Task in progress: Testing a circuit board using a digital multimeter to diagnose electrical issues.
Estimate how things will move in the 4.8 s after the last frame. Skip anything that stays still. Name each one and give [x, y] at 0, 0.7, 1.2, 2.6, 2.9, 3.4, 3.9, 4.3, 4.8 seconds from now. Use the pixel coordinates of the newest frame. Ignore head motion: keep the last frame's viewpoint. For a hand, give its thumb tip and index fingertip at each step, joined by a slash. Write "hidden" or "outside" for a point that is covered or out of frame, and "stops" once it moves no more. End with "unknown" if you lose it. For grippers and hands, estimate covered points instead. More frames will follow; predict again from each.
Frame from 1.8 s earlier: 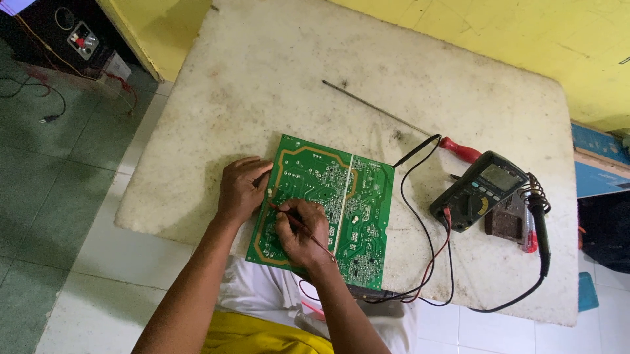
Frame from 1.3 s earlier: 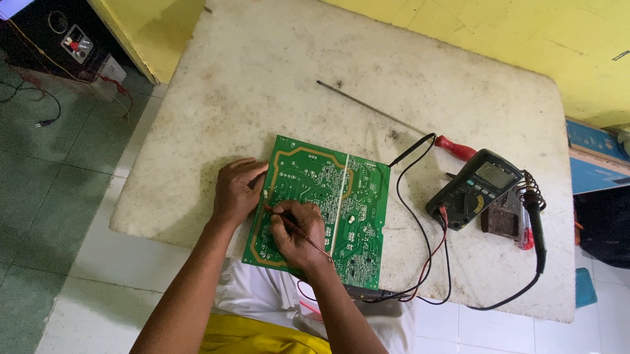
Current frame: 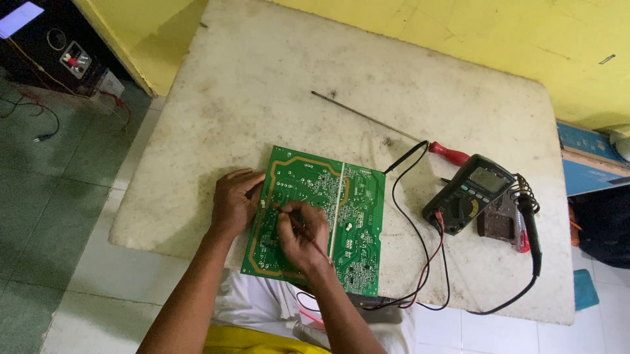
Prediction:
red multimeter test probe: [293, 220] [293, 211] [291, 210] [288, 212] [285, 210] [291, 208] [298, 174] [296, 168] [295, 167]
left hand: [264, 184]/[268, 173] [265, 183]/[268, 172] [258, 181]/[264, 175] [244, 185]/[250, 173] [253, 185]/[261, 174] [268, 181]/[271, 171] stops
right hand: [284, 212]/[284, 210] [283, 208]/[282, 204] [284, 207]/[281, 203] [282, 208]/[277, 201] [272, 207]/[272, 201] [281, 203]/[280, 201] [288, 164]/[289, 162] [283, 158]/[286, 154] [282, 157]/[283, 154]

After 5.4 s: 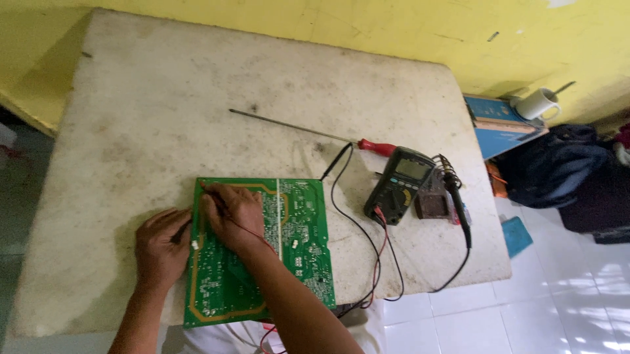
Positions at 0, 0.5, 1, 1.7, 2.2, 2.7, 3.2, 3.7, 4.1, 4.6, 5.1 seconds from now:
red multimeter test probe: [218, 202] [235, 213] [265, 207] [299, 211] [293, 207] [302, 204] [317, 209] [312, 210] [311, 210] [310, 211] [326, 215]
right hand: [206, 197]/[207, 190] [224, 212]/[225, 203] [254, 202]/[256, 193] [292, 205]/[294, 201] [283, 204]/[284, 198] [294, 201]/[296, 194] [309, 205]/[309, 200] [304, 205]/[305, 199] [305, 207]/[304, 200] [304, 206]/[303, 199] [323, 212]/[321, 209]

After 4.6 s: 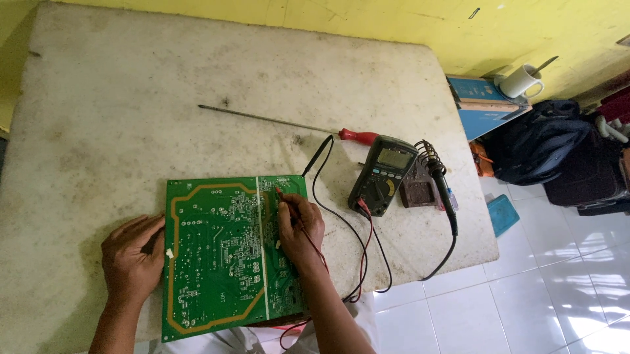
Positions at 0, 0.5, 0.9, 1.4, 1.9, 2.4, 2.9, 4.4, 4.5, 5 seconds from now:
red multimeter test probe: [290, 208] [308, 212] [303, 213] [305, 213] [304, 215] [306, 222] stops
right hand: [283, 205]/[283, 197] [305, 209]/[302, 206] [298, 211]/[296, 207] [299, 212]/[296, 209] [298, 213]/[294, 208] [304, 219]/[301, 215] [303, 222]/[300, 219] stops

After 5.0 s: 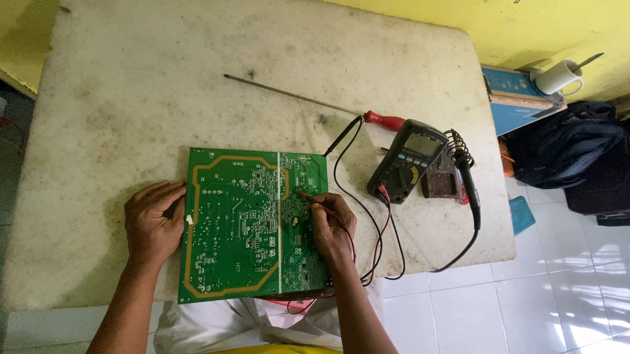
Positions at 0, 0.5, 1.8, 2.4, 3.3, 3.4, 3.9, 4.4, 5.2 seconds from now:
red multimeter test probe: [319, 205] [320, 205] [321, 205] [319, 204] [321, 204] [332, 205] stops
left hand: [186, 192]/[189, 185] [187, 188]/[185, 182] [180, 173]/[167, 158] stops
right hand: [318, 205]/[315, 201] [316, 204]/[314, 200] [317, 202]/[316, 199] [317, 203]/[316, 200] [320, 202]/[320, 198] [328, 202]/[328, 197] stops

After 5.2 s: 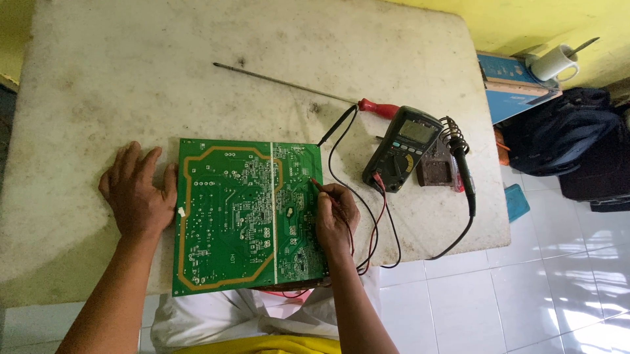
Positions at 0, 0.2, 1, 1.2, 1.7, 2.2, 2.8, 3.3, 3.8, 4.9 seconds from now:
red multimeter test probe: [328, 196] [328, 198] [326, 204] [326, 204] [327, 204] [326, 204] [327, 203] [327, 205] [334, 229] [333, 231]
right hand: [324, 195]/[322, 190] [325, 200]/[322, 194] [323, 204]/[321, 198] [323, 204]/[320, 198] [323, 204]/[320, 198] [323, 204]/[320, 198] [323, 204]/[321, 198] [326, 206]/[323, 200] [333, 230]/[329, 224] [330, 230]/[327, 225]

